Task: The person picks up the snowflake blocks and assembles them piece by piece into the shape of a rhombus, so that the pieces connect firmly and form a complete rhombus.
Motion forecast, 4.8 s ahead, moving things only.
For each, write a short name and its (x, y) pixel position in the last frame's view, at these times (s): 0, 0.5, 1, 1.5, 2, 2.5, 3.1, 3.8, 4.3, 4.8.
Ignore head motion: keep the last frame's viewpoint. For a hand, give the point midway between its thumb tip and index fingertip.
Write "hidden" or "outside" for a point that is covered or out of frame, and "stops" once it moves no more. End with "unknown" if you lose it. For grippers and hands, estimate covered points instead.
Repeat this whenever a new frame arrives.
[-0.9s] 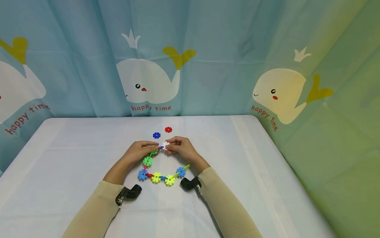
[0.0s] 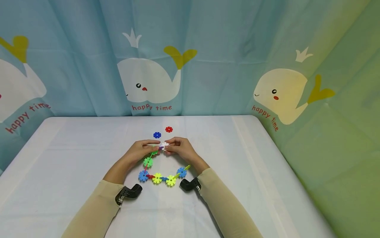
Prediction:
red snowflake block: (169, 129) (169, 129) (169, 129) (169, 129) (169, 129) (169, 130) (173, 131) (174, 141) (173, 143) (171, 144)
right hand: (173, 146) (173, 146) (179, 137) (180, 128) (177, 129) (178, 130) (182, 131) (183, 141) (181, 143) (180, 144)

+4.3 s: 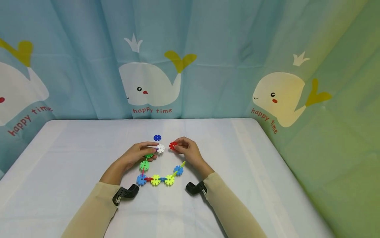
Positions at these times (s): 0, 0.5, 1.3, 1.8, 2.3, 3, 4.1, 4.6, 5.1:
multicolored snowflake block chain: (152, 177) (152, 177) (152, 178) (150, 180) (149, 180) (149, 180) (144, 178) (135, 174) (135, 174)
white snowflake block: (160, 149) (161, 149) (162, 150) (162, 152) (161, 153) (160, 152) (152, 147) (142, 142) (142, 143)
red snowflake block: (173, 145) (171, 146) (169, 148) (169, 150) (167, 151) (166, 151) (158, 146) (148, 140) (148, 141)
left hand: (164, 148) (166, 147) (169, 150) (170, 151) (169, 152) (169, 152) (161, 147) (149, 143) (149, 143)
right hand: (181, 146) (180, 146) (178, 149) (177, 150) (175, 153) (174, 153) (175, 143) (169, 135) (165, 136)

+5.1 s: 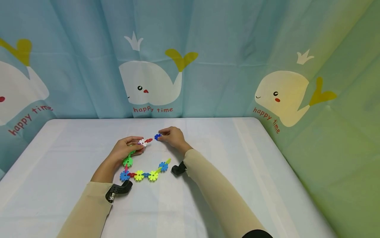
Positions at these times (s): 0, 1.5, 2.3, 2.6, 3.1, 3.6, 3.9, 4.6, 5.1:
multicolored snowflake block chain: (135, 174) (150, 173) stops
white snowflake block: (143, 142) (151, 142) (158, 146) (159, 145) (160, 146) (158, 145) (157, 144) (155, 143) (154, 143)
red snowflake block: (149, 140) (156, 139) (163, 141) (164, 141) (164, 143) (164, 143) (163, 144) (161, 142) (159, 140)
dark blue snowflake block: (158, 137) (171, 140) (169, 141) (171, 140) (169, 140) (168, 141) (168, 143) (166, 140) (164, 137)
left hand: (150, 142) (158, 143) (167, 142) (169, 141) (170, 141) (170, 142) (170, 142) (168, 142) (165, 140)
right hand: (165, 136) (179, 138) (178, 138) (179, 137) (177, 138) (176, 139) (175, 140) (180, 139) (188, 144)

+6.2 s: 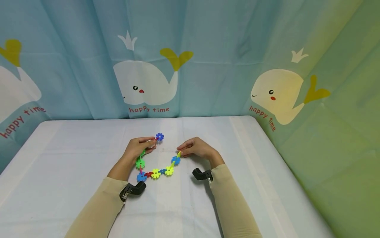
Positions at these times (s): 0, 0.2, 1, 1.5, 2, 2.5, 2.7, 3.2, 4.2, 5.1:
multicolored snowflake block chain: (151, 173) (157, 172) (158, 173) (161, 173) (163, 176) (163, 177) (163, 177) (163, 178) (165, 183) (164, 183)
white snowflake block: (151, 144) (153, 145) (152, 145) (152, 146) (153, 150) (155, 151) (155, 151) (156, 152) (144, 162) (144, 162)
red snowflake block: (156, 139) (156, 139) (156, 139) (155, 138) (156, 144) (158, 145) stops
dark blue snowflake block: (160, 137) (159, 136) (159, 135) (158, 135) (159, 140) (161, 141) (161, 142) (163, 142) stops
right hand: (186, 152) (187, 146) (184, 145) (185, 143) (183, 145) (181, 146) (181, 147) (180, 147) stops

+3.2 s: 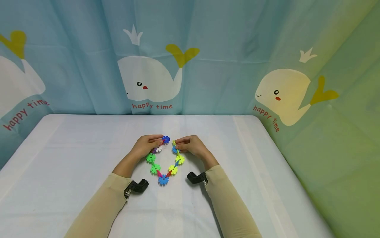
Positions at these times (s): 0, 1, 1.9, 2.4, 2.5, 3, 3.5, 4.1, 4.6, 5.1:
white snowflake block: (159, 149) (146, 159) (146, 160) (146, 160) (146, 160) (147, 161) (146, 161) (145, 162) (144, 162) (148, 154)
red snowflake block: (163, 143) (163, 143) (163, 144) (163, 144) (163, 145) (163, 144) (163, 142) (162, 144) (164, 141) (171, 137)
dark blue snowflake block: (166, 139) (167, 141) (167, 141) (167, 141) (167, 142) (167, 141) (166, 140) (166, 142) (169, 139) (176, 136)
left hand: (170, 138) (170, 139) (171, 140) (171, 140) (171, 140) (172, 140) (171, 138) (171, 140) (170, 138) (155, 144)

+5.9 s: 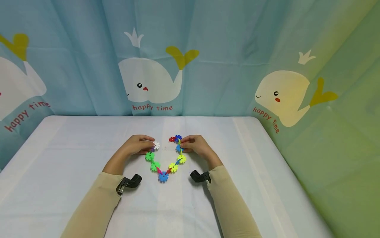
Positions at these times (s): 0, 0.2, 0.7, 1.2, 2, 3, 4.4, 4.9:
white snowflake block: (156, 145) (154, 146) (156, 144) (162, 145) (168, 149) (170, 152) (169, 152) (166, 147)
red snowflake block: (172, 139) (174, 139) (175, 138) (176, 144) (176, 147) (176, 150) (175, 150) (170, 142)
dark blue snowflake block: (178, 138) (180, 138) (181, 138) (180, 144) (181, 149) (181, 151) (181, 150) (174, 140)
left hand: (162, 143) (161, 144) (161, 146) (167, 145) (174, 147) (176, 150) (168, 152) (166, 149)
right hand: (188, 144) (189, 144) (191, 136) (188, 142) (186, 146) (185, 148) (192, 162) (189, 147)

